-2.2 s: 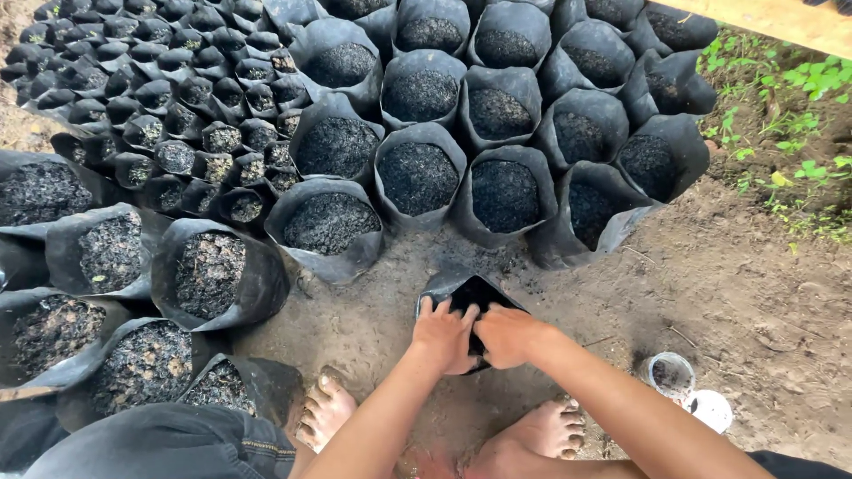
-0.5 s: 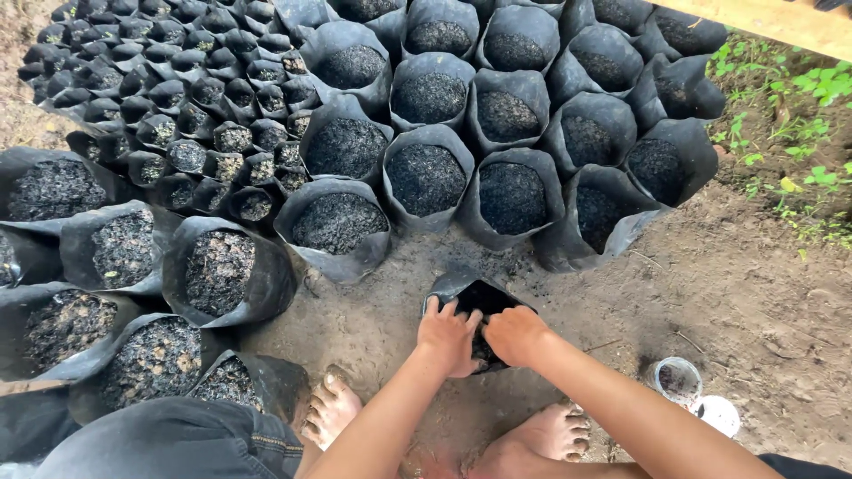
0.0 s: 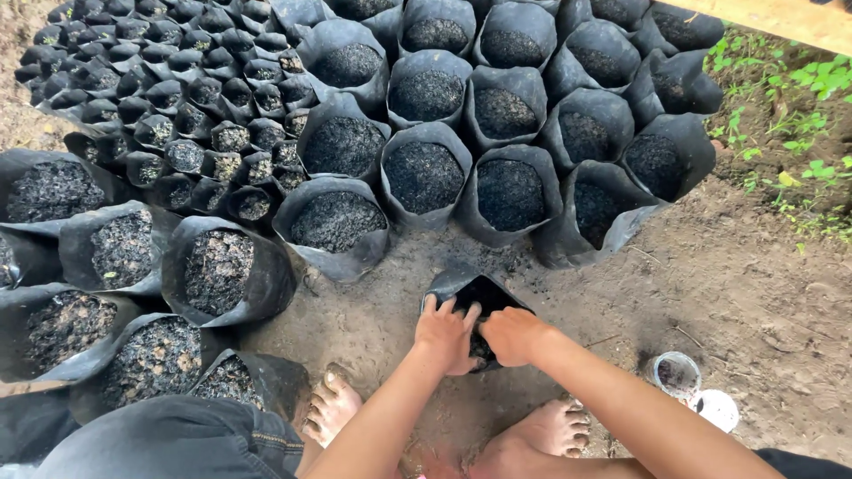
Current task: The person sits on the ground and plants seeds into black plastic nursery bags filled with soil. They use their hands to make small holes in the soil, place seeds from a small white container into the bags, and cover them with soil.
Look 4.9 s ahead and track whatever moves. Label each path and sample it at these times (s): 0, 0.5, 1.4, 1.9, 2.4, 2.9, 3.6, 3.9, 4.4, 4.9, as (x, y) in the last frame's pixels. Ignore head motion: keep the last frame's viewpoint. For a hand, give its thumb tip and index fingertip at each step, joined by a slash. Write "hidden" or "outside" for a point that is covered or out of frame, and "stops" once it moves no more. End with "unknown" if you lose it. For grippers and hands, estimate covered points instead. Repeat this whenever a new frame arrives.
left hand: (478, 361)/(477, 307) (477, 365)/(466, 322) (486, 359)/(471, 323) (475, 351)/(463, 326) (470, 355)/(455, 334) (477, 360)/(453, 336) (459, 342)/(455, 333) (458, 342)/(453, 338) (453, 347)/(452, 343) (450, 344)/(451, 341)
right hand: (496, 338)/(506, 346) (500, 347)/(489, 332) (490, 332)/(486, 325) (489, 326)/(495, 330) (498, 323)/(501, 331) (503, 320)/(489, 314) (491, 321)/(476, 314) (495, 335)/(487, 334) (497, 338)/(485, 330) (500, 336)/(472, 321)

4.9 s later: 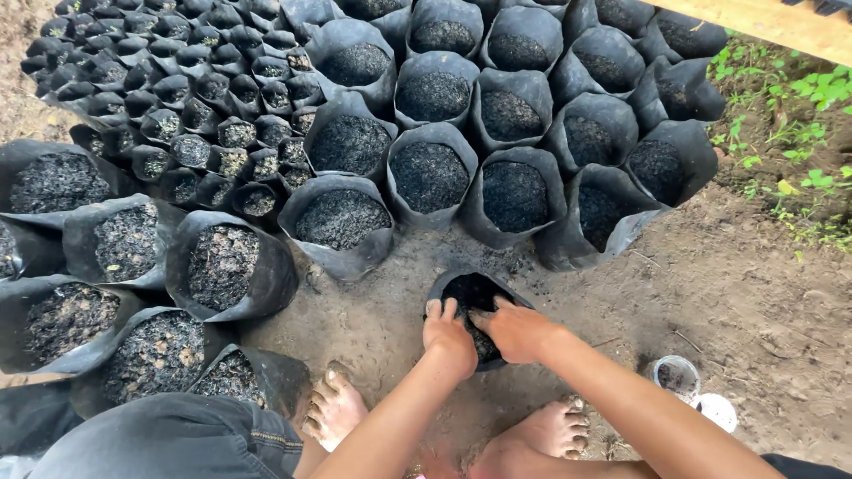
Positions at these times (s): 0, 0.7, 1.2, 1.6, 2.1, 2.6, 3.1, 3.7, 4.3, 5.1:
left hand: (455, 342)/(455, 339) (453, 347)/(454, 345) (477, 343)/(471, 330) (478, 342)/(472, 327) (474, 349)/(470, 337) (472, 346)/(473, 334) (470, 346)/(472, 332) (481, 352)/(479, 323) (465, 356)/(459, 360) (475, 351)/(460, 342)
right hand: (504, 335)/(476, 320) (500, 337)/(486, 328) (506, 339)/(490, 319) (506, 344)/(489, 328) (508, 338)/(512, 341) (510, 334)/(485, 314) (511, 327)/(483, 309) (511, 318)/(494, 305) (504, 331)/(485, 321) (503, 327)/(486, 317)

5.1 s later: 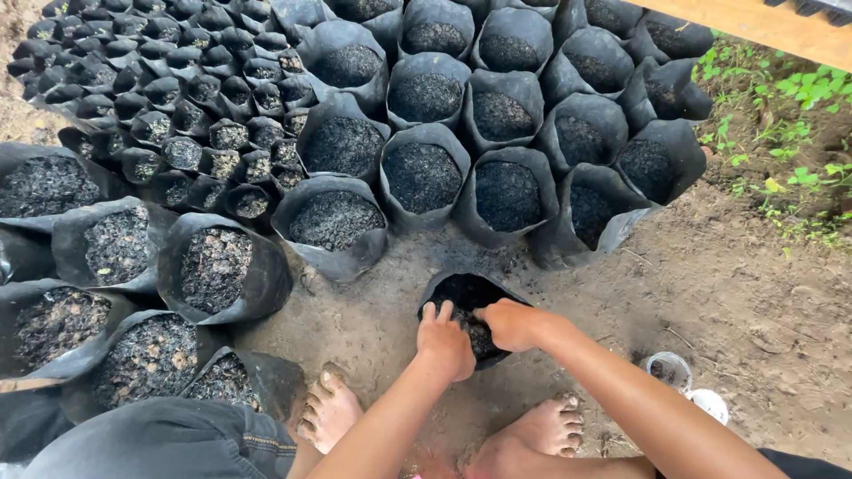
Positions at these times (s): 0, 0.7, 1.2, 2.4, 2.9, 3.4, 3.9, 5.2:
left hand: (468, 349)/(454, 341) (459, 351)/(451, 362) (469, 350)/(455, 343) (462, 338)/(464, 327) (451, 345)/(454, 338) (459, 342)/(466, 330) (472, 348)/(468, 321) (469, 348)/(466, 321)
right hand: (496, 325)/(479, 315) (492, 331)/(496, 349) (497, 345)/(485, 334) (506, 339)/(488, 323) (503, 347)/(491, 336) (504, 342)/(480, 319) (503, 338)/(479, 313) (496, 336)/(476, 314)

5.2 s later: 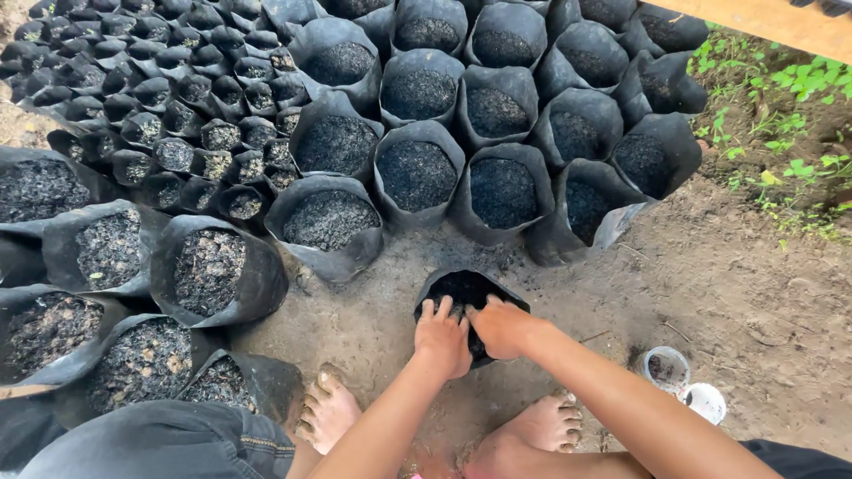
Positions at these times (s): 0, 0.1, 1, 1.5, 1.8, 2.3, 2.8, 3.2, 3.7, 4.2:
left hand: (467, 346)/(463, 319) (466, 345)/(463, 319) (455, 335)/(453, 337) (458, 334)/(454, 335) (458, 334)/(454, 337) (467, 312)/(466, 315) (465, 310)/(464, 304) (455, 317)/(458, 312) (457, 314)/(454, 314) (458, 320)/(457, 320)
right hand: (493, 334)/(473, 312) (493, 334)/(475, 313) (498, 323)/(485, 321) (496, 318)/(478, 304) (494, 315)/(477, 301) (496, 301)/(484, 306) (486, 306)/(497, 306) (502, 323)/(507, 321) (498, 331)/(502, 321) (496, 323)/(505, 325)

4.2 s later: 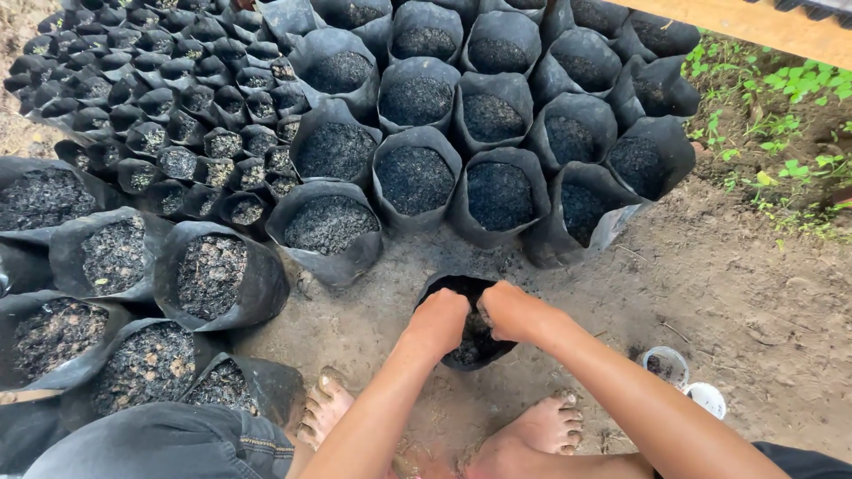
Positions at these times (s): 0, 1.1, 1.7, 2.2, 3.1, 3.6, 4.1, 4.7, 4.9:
left hand: (455, 321)/(454, 322) (452, 321)/(449, 324) (446, 316)/(454, 303) (444, 313)/(449, 311) (450, 311)/(454, 302) (446, 316)/(447, 317) (456, 310)/(468, 304) (474, 267)/(459, 308) (465, 276)/(461, 309)
right hand: (492, 324)/(501, 326) (493, 328)/(497, 320) (485, 330)/(495, 325) (490, 324)/(494, 319) (488, 330)/(492, 322) (485, 339)/(485, 322) (479, 329)/(478, 309) (463, 314)/(465, 316) (469, 308)/(471, 311)

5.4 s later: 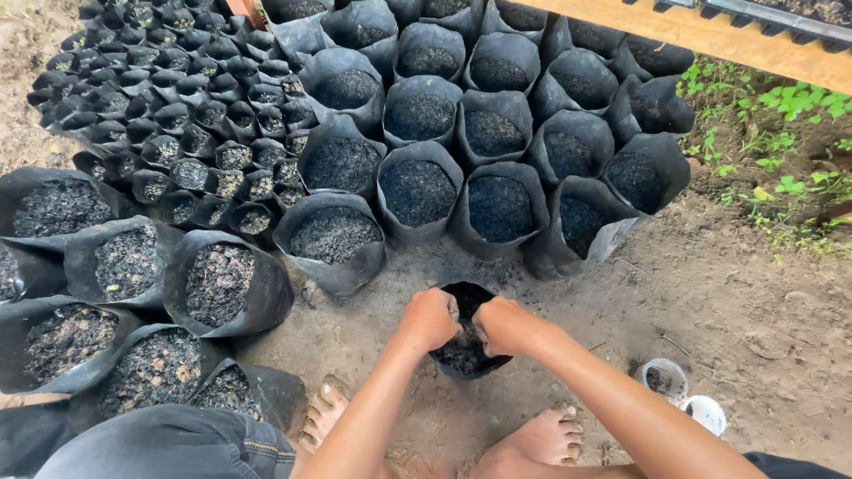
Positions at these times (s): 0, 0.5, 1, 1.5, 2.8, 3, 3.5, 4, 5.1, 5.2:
left hand: (455, 313)/(449, 322) (452, 327)/(449, 324) (394, 289)/(393, 294) (401, 337)/(402, 328) (416, 319)/(418, 320) (421, 314)/(422, 316) (429, 313)/(425, 319) (453, 285)/(426, 292) (460, 326)/(418, 338) (440, 286)/(419, 331)
right hand: (489, 343)/(490, 339) (493, 337)/(494, 319) (534, 317)/(544, 323) (521, 353)/(528, 361) (496, 332)/(503, 333) (497, 338)/(502, 335) (489, 337)/(496, 338) (497, 283)/(516, 322) (514, 297)/(521, 323) (526, 296)/(527, 325)

